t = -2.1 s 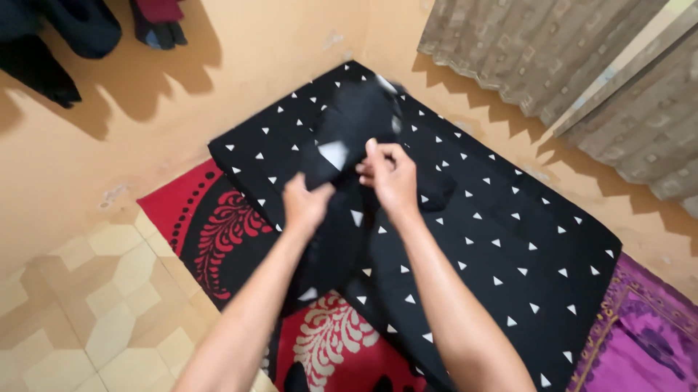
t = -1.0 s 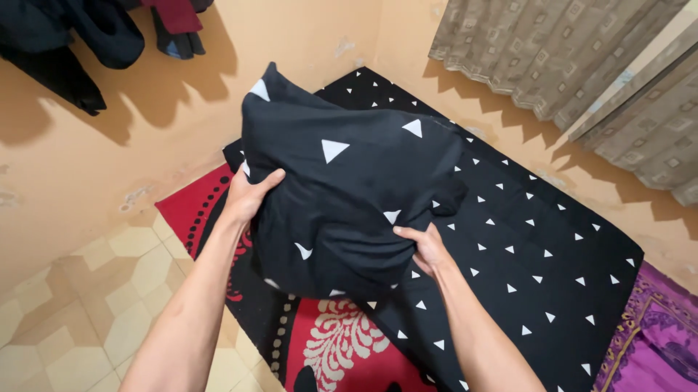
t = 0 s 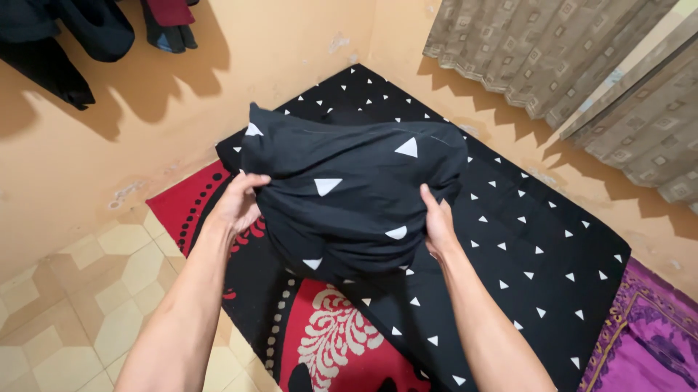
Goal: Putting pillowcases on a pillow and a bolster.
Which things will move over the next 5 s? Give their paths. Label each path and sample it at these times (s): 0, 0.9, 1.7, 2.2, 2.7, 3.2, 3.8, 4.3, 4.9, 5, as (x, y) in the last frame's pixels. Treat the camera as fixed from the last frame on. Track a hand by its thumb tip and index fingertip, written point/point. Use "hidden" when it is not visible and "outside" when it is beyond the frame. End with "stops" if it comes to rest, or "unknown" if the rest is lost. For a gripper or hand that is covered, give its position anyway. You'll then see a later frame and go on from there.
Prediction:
black pillow with white triangles: (349, 194) (321, 220) (278, 164) (266, 108) (264, 115) (271, 137) (285, 135) (272, 135) (270, 126) (269, 126)
left hand: (275, 179)/(272, 161) (262, 202)/(255, 188) (233, 134)/(221, 130) (229, 78)/(217, 80) (240, 77)/(222, 83) (255, 93)/(238, 96) (266, 91)/(254, 87) (256, 123)/(237, 132) (236, 106)/(222, 110) (231, 110)/(211, 118)
right hand: (424, 180)/(422, 182) (373, 201)/(389, 201) (304, 142)/(330, 154) (293, 87)/(318, 105) (294, 91)/(315, 111) (303, 113)/(312, 134) (314, 114)/(328, 121) (294, 124)/(307, 139) (289, 112)/(305, 128) (294, 107)/(306, 124)

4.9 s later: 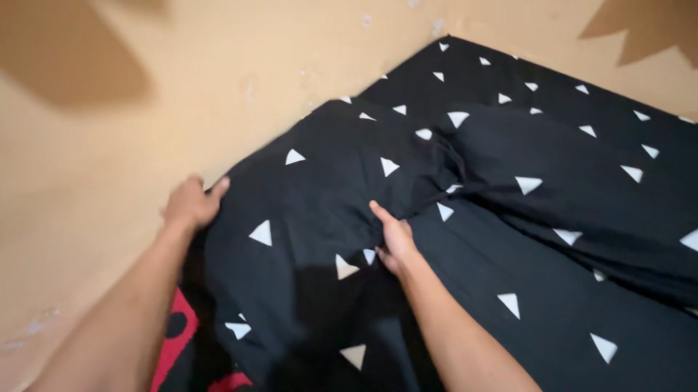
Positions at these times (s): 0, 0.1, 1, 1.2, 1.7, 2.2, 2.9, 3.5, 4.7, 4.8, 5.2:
black pillow with white triangles: (311, 218) (309, 219) (307, 209) (311, 211) (317, 209) (318, 212) (305, 218) (312, 209) (388, 154) stops
black bolster with white triangles: (583, 196) (583, 196) (583, 196) (583, 196) (583, 196) (583, 196) (583, 196) (583, 196) (583, 196) (583, 196) (688, 193)
left hand: (229, 180)/(202, 187) (216, 192)/(177, 211) (177, 214)/(172, 227) (171, 226)/(167, 238) (162, 224)/(174, 220) (207, 215)/(197, 236) (270, 247)/(236, 261) (268, 231)/(220, 255) (424, 143)/(404, 124) (457, 142)/(428, 122) (514, 155)/(454, 171)
right hand: (360, 189)/(393, 212) (372, 175)/(394, 203) (262, 317)/(306, 281) (265, 346)/(296, 312) (288, 342)/(299, 342) (334, 284)/(372, 292) (356, 278)/(370, 293) (418, 196)/(422, 204) (525, 130)/(526, 141) (556, 134)/(571, 132) (668, 217)/outside

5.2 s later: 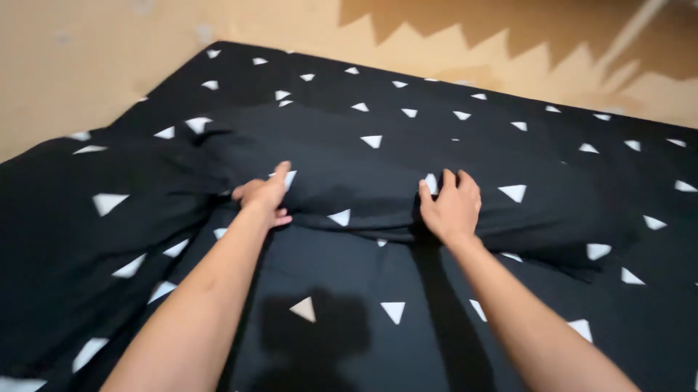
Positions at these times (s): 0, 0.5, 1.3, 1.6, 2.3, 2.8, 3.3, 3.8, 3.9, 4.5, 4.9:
black bolster with white triangles: (398, 180) (418, 188) (457, 221) (449, 215) (451, 242) (451, 242) (451, 242) (451, 242) (451, 242) (451, 242) hidden
left hand: (288, 163)/(243, 195) (303, 167)/(279, 200) (307, 179)/(231, 190) (353, 179)/(341, 151) (345, 145)/(324, 117) outside unknown
right hand: (424, 182)/(446, 172) (548, 208)/(536, 245) (629, 267)/outside (508, 219)/(515, 205) (569, 198)/(586, 187) outside unknown

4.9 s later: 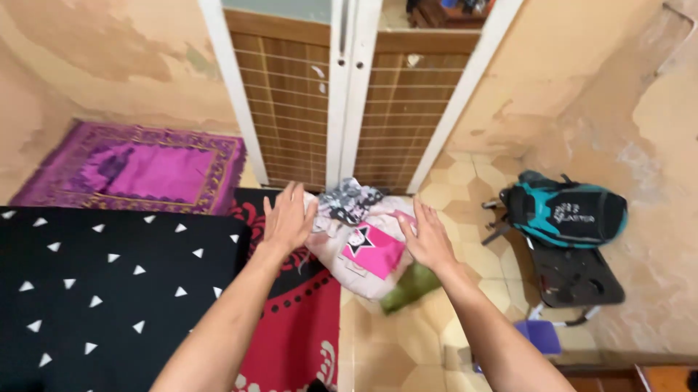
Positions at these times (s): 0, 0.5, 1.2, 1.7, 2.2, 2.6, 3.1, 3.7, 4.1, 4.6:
dark gray floral pillowcase: (347, 204) (347, 204) (347, 204) (353, 205) (331, 203) (286, 214) (233, 243) (274, 219) (290, 200) (289, 202)
pink and white patterned bedding bundle: (369, 250) (369, 250) (369, 250) (387, 259) (366, 265) (339, 268) (314, 292) (302, 296) stops
left hand: (315, 202)/(303, 182) (347, 194)/(337, 187) (360, 230)/(357, 217) (361, 223)/(359, 221) (335, 197)/(336, 210) (309, 207)/(309, 219) (273, 227)/(268, 236) (291, 207)/(274, 195) (252, 202)/(242, 196) (238, 224)/(236, 219)
right hand: (398, 218)/(415, 197) (408, 194)/(415, 182) (395, 225)/(401, 212) (408, 239)/(425, 223) (391, 246)/(392, 245) (337, 262)/(340, 250) (280, 292)/(280, 278) (288, 200)/(290, 196) (318, 167)/(314, 169) (333, 186)/(332, 182)

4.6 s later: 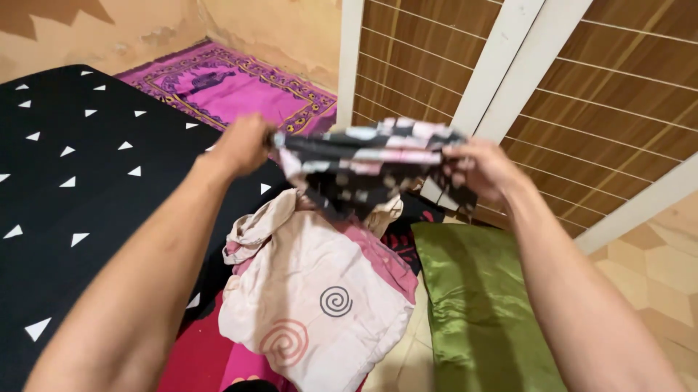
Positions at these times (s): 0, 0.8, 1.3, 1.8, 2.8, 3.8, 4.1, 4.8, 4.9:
dark gray floral pillowcase: (365, 169) (352, 224) (370, 111) (293, 224) (249, 142) (300, 319) (299, 319) (314, 258) (320, 245)
left hand: (270, 151)/(272, 145) (357, 181)/(362, 187) (300, 20)/(322, 33) (249, 193)/(254, 216) (134, 95)/(144, 100) (247, 286)/(231, 285) (259, 236)/(259, 253) (299, 111)/(306, 122) (290, 92)/(304, 111)
right hand: (441, 148)/(442, 144) (382, 225)/(392, 222) (473, 61)/(468, 67) (263, 275)/(264, 273) (382, 116)/(380, 106) (362, 337)/(374, 322) (356, 312)/(367, 316) (351, 194)/(348, 196) (371, 172)/(368, 168)

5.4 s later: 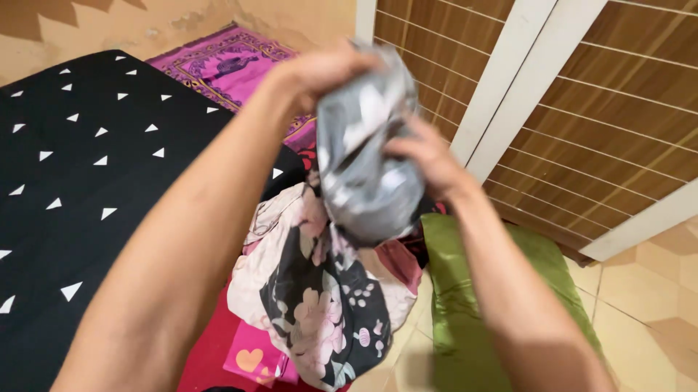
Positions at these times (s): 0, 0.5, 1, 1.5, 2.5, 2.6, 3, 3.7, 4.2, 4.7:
dark gray floral pillowcase: (349, 218) (387, 214) (383, 231) (375, 249) (430, 160) (426, 168) (421, 183) (437, 195) (422, 248) (414, 249)
left hand: (387, 73)/(388, 80) (356, 130)/(363, 122) (370, 119)/(389, 119) (363, 170)/(361, 132) (357, 78)/(350, 75) (377, 93)/(366, 108) (314, 119)/(311, 93) (355, 123)/(343, 111) (454, 223)/(448, 213) (477, 248)/(465, 236)
right hand: (385, 149)/(377, 108) (363, 182)/(373, 175) (417, 148)/(425, 130) (399, 209)/(414, 211) (553, 155)/(549, 148) (540, 147)/(539, 149) (555, 156)/(556, 161) (572, 159)/(564, 146) (500, 234)/(503, 213) (558, 308)/(578, 296)

